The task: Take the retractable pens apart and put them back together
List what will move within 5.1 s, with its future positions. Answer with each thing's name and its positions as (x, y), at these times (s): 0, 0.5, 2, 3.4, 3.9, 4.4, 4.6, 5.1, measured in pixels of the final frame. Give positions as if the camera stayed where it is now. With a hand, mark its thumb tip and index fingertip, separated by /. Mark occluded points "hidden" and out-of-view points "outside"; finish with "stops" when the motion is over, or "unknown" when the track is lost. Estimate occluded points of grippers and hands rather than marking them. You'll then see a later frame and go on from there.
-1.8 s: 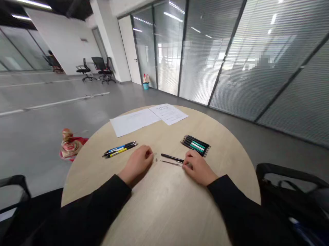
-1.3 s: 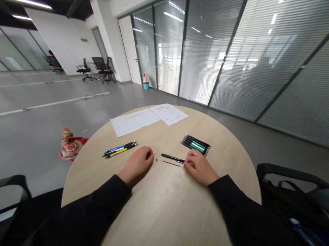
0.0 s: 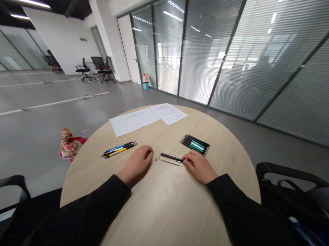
black pen barrel: (173, 158) (173, 158) (176, 154) (179, 148) (178, 149) (178, 152) (177, 153) (173, 158)
thin pen ink refill: (170, 163) (170, 163) (171, 171) (154, 148) (156, 149) (158, 152) (159, 152) hidden
left hand: (152, 154)/(152, 156) (158, 157)/(160, 159) (166, 168)/(162, 173) (148, 151)/(150, 155) (150, 153)/(151, 155) (147, 154)/(152, 155) (152, 151)/(154, 153) (159, 156)/(160, 156)
right hand: (185, 160)/(183, 161) (184, 161)/(183, 162) (188, 157)/(187, 159) (190, 153)/(189, 154) (190, 153)/(188, 154) (190, 153)/(188, 154) (189, 154)/(187, 155) (186, 158)/(182, 160)

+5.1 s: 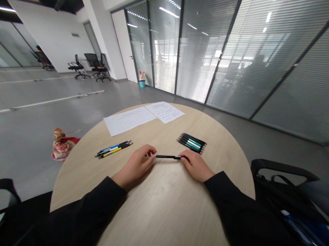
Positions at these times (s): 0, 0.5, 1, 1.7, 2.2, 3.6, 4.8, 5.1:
black pen barrel: (169, 157) (171, 154) (170, 155) (170, 156) (170, 156) (169, 157) (173, 150) (174, 150)
left hand: (154, 156)/(156, 155) (151, 152)/(153, 154) (154, 154)/(154, 156) (155, 155)/(154, 159) (154, 155)/(154, 159) (154, 155)/(155, 158) (158, 160)/(163, 160) (157, 160)/(158, 162)
right hand: (182, 157)/(178, 159) (184, 155)/(180, 157) (184, 156)/(180, 157) (183, 157)/(179, 158) (183, 157)/(179, 158) (182, 157)/(178, 159) (185, 153)/(182, 153) (186, 153)/(181, 153)

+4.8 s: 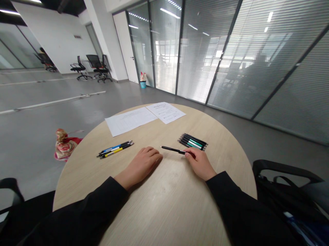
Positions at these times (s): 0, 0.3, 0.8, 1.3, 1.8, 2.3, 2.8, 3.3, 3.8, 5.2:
left hand: (159, 160)/(164, 160) (158, 160)/(159, 162) (159, 159)/(159, 161) (153, 155)/(154, 156) (154, 155)/(155, 157) (154, 155)/(155, 157) (155, 156)/(156, 158) (156, 155)/(156, 158) (156, 156)/(157, 154) (155, 156)/(157, 154)
right hand: (186, 153)/(182, 153) (186, 153)/(182, 153) (187, 153)/(183, 153) (187, 153)/(183, 154) (187, 154)/(183, 155) (186, 154)/(182, 155) (186, 154)/(182, 155) (186, 154)/(182, 155) (186, 155)/(182, 155) (184, 158)/(180, 159)

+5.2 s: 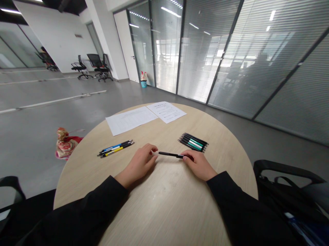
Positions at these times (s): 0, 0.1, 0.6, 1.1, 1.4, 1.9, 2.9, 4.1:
left hand: (156, 156)/(157, 153) (154, 154)/(156, 154) (155, 154)/(150, 159) (155, 156)/(151, 162) (155, 151)/(149, 161) (156, 149)/(150, 162) (159, 152)/(152, 163) (158, 158)/(159, 156)

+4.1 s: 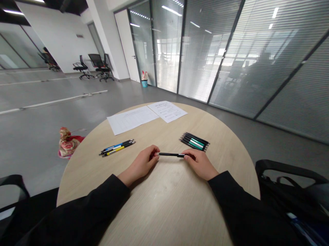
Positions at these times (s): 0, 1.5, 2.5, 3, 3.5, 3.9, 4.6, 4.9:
left hand: (159, 157)/(160, 156) (142, 169)/(139, 169) (155, 149)/(152, 154) (160, 153)/(157, 152) (161, 155)/(158, 156) (161, 157)/(158, 158) stops
right hand: (185, 157)/(181, 157) (186, 155)/(182, 155) (186, 155)/(182, 155) (186, 155)/(182, 154) (186, 156)/(181, 155) (185, 155)/(182, 153) (186, 150)/(182, 157) (186, 149)/(182, 156)

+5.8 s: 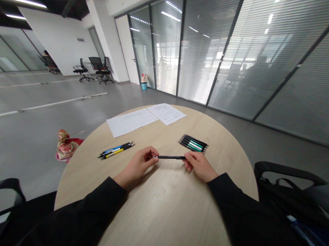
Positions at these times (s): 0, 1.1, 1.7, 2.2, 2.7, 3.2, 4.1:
left hand: (159, 160)/(157, 158) (161, 163)/(158, 159) (159, 152)/(157, 157) (159, 152)/(153, 162) (158, 154)/(151, 165) (159, 160)/(159, 156) (160, 158)/(157, 159)
right hand: (184, 153)/(184, 163) (182, 157)/(181, 159) (182, 156)/(182, 156) stops

